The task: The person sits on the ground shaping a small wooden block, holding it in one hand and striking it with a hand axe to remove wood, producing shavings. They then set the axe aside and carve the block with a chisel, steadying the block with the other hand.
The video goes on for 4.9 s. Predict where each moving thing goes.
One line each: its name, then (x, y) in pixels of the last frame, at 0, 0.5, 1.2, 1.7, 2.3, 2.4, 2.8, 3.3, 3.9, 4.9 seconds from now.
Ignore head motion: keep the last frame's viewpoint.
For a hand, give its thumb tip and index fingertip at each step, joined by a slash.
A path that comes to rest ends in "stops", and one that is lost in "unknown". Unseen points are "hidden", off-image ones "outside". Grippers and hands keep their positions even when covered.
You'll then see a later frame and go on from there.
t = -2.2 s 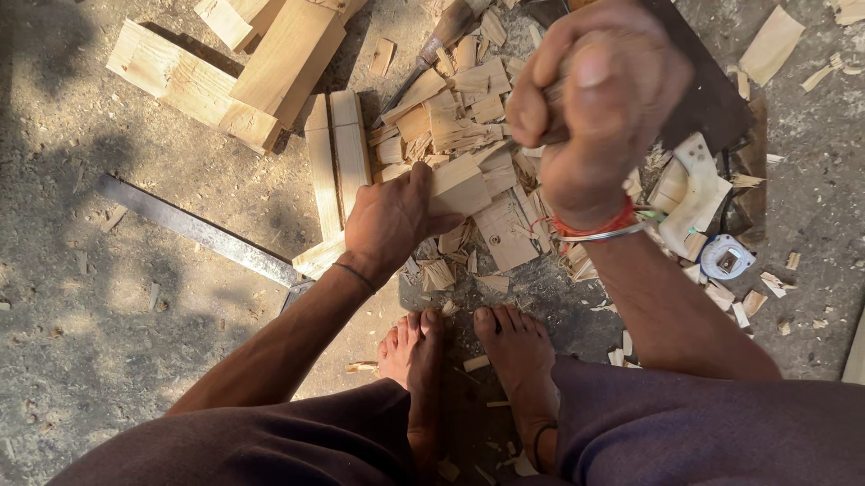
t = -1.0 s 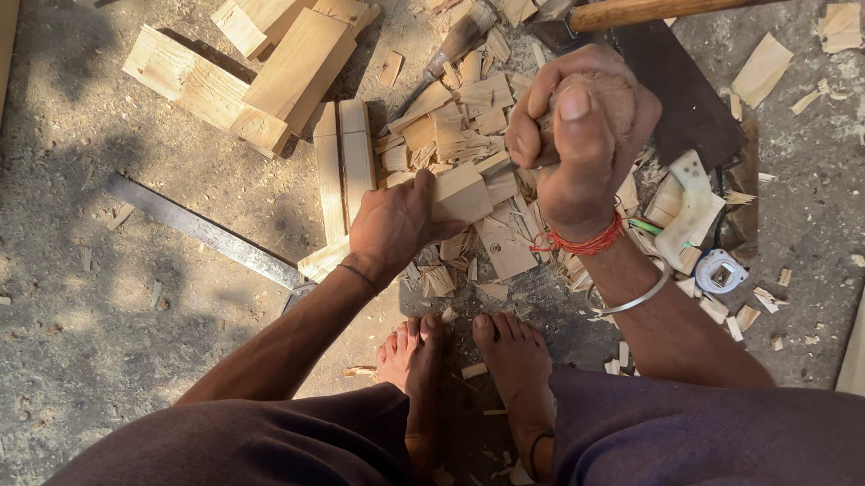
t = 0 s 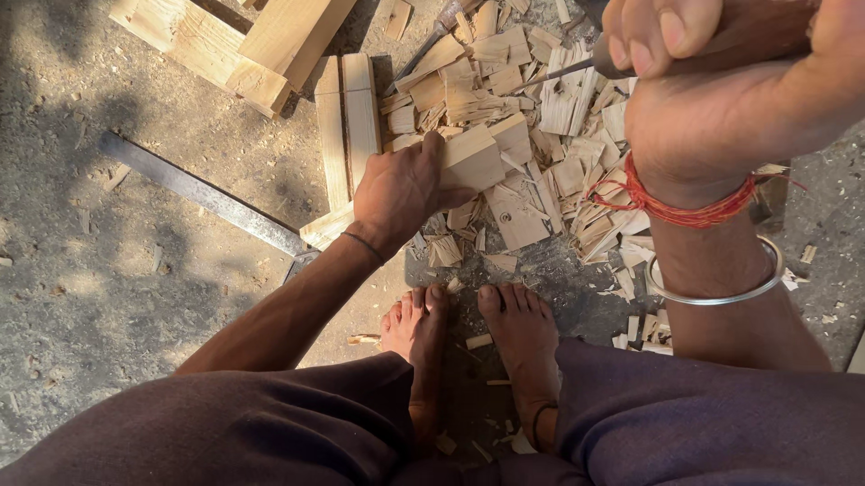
wooden-handled chisel: (655, 47) (547, 106) (657, 60) (568, 100) (611, 75) (665, 53) (658, 58) (553, 110) (642, 63) (548, 115)
right hand: (636, 16)/(585, 47) (585, 53)/(560, 62) (730, 21)/(627, 16) (681, 18)/(617, 15) (667, 44)/(616, 40) (659, 50)/(614, 42) (694, 26)/(620, 37) (648, 31)/(597, 51) (724, 58)/(624, 40) (636, 18)/(581, 46)

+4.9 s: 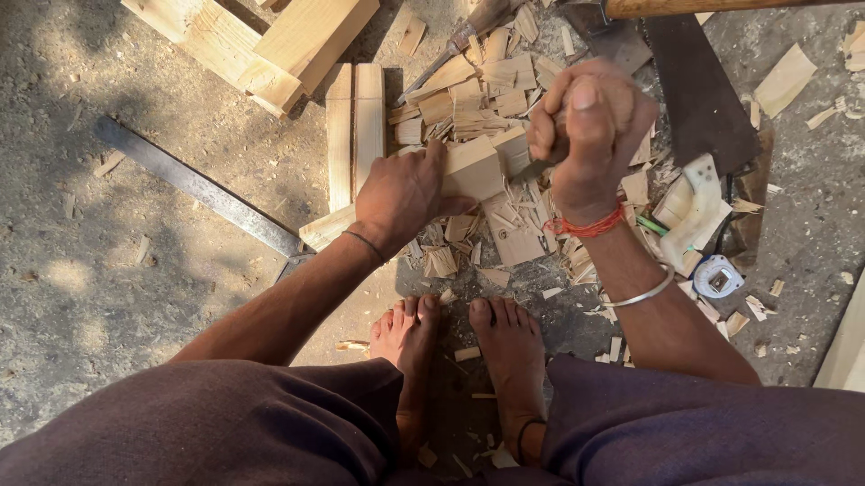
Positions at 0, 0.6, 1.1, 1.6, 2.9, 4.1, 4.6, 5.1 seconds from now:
wooden-handled chisel: (558, 139) (652, 91) (625, 103) (577, 126) (625, 125) (625, 99) (544, 140) (587, 124)
right hand: (649, 59)/(593, 78) (695, 78)/(634, 67) (658, 82)/(603, 82) (668, 71)/(602, 79) (684, 83)/(611, 92) (659, 75)/(595, 92) (614, 62)/(566, 83) (653, 67)/(590, 88)

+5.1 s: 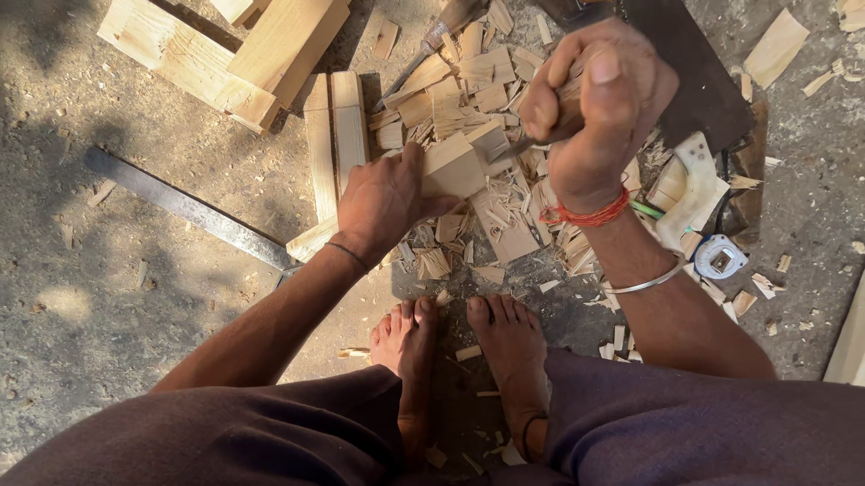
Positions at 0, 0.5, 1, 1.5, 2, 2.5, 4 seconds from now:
wooden-handled chisel: (561, 116) (623, 87) (538, 129) (562, 124) (610, 101) (525, 134) (555, 111)
right hand: (619, 54)/(563, 79) (671, 58)/(598, 72) (596, 78)/(552, 92) (623, 65)/(573, 82) (642, 58)/(578, 70) (591, 69)/(551, 87) (595, 44)/(547, 73)

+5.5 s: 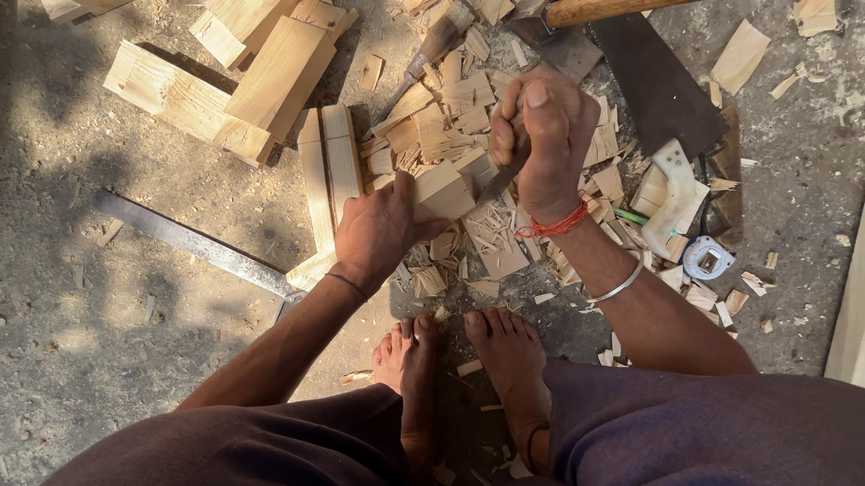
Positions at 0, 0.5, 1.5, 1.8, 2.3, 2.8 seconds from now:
notched pale wooden block: (430, 197) (449, 220) (409, 222) (401, 246) (419, 219) (419, 207)
wooden-handled chisel: (518, 146) (599, 180) (583, 182) (581, 187) (578, 186) (575, 182)
left hand: (453, 227)/(402, 195) (456, 238)/(426, 218) (424, 251)/(392, 214) (418, 264)/(397, 219) (428, 256)/(420, 197) (418, 241)/(407, 189)
right hand: (563, 84)/(529, 109) (674, 146)/(615, 157) (635, 163)/(581, 169) (624, 168)/(573, 177) (620, 168)/(572, 175) (620, 161)/(573, 170)

